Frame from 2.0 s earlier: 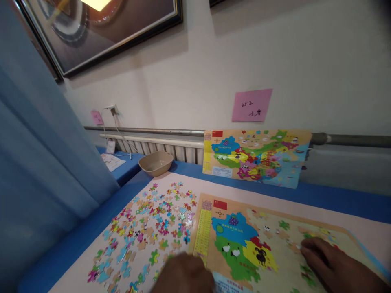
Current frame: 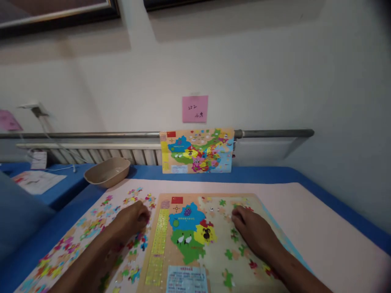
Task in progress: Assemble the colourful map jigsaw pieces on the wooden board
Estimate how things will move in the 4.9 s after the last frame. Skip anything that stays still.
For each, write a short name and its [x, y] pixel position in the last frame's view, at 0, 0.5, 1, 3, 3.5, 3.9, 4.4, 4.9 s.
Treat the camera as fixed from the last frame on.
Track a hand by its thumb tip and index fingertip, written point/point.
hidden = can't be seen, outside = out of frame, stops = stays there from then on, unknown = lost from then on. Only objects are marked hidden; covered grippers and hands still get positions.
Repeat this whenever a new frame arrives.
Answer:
pink jigsaw piece: hidden [159, 213] [224, 212] [226, 218] [220, 223] [218, 226] [215, 229] [213, 235]
white jigsaw piece with black markings: [212, 211] [212, 211] hidden hidden hidden hidden [205, 242] [208, 245]
left hand: [142, 221]/[148, 220] [157, 215]/[157, 213] unknown
right hand: [236, 215]/[235, 220] [230, 211]/[229, 218] [226, 210]/[227, 211] [231, 215]/[228, 217] [221, 221]/[223, 223] [220, 224]/[218, 225] [217, 228]/[214, 227] [217, 234]/[211, 235]

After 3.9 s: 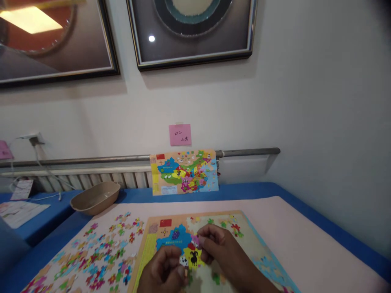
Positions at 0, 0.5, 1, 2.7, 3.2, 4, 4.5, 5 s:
pink jigsaw piece: [196, 241] [192, 244] [190, 250] [189, 253] [190, 253] [191, 252] [228, 235] [232, 240]
right hand: [197, 238]/[197, 240] [194, 242]/[194, 244] [193, 248]/[190, 251] [190, 252]/[190, 251] [193, 250]/[189, 250] [194, 245]/[192, 245] [233, 234]/[230, 234] [198, 245]/[195, 248]

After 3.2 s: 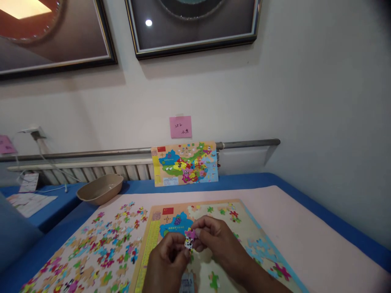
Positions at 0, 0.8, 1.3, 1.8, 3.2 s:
pink jigsaw piece: [191, 234] [193, 234] [226, 220] [230, 224] [230, 224]
right hand: [194, 232]/[191, 233] [195, 229]/[193, 229] [231, 219]/[228, 220] [199, 229]/[196, 231] [189, 246]/[187, 248]

